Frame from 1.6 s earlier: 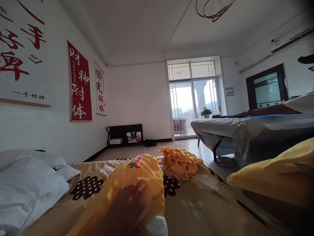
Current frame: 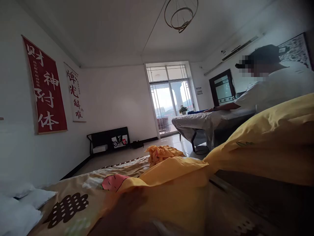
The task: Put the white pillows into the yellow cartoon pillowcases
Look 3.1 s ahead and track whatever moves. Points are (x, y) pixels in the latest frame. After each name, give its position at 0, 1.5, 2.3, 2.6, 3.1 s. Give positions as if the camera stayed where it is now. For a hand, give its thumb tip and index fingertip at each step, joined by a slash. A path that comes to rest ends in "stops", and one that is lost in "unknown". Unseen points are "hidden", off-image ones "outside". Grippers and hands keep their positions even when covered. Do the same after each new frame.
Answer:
yellow cartoon pillowcase: (159, 193) (175, 200) (166, 167) (166, 176) (138, 148)
white pillow: hidden hidden hidden (155, 210) (147, 173)
left hand: (133, 212)/(138, 204) (158, 223)/(163, 215) (141, 178)/(143, 178) (141, 177)/(145, 172) (121, 155)/(124, 153)

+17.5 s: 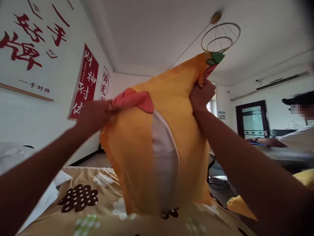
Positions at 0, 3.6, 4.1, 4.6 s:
yellow cartoon pillowcase: (157, 141) (177, 186) (167, 173) (167, 173)
white pillow: (163, 157) (157, 214) (164, 194) hidden
left hand: (115, 114)/(109, 115) (152, 124)/(145, 131) (111, 148)/(105, 155) (129, 179)/(124, 181)

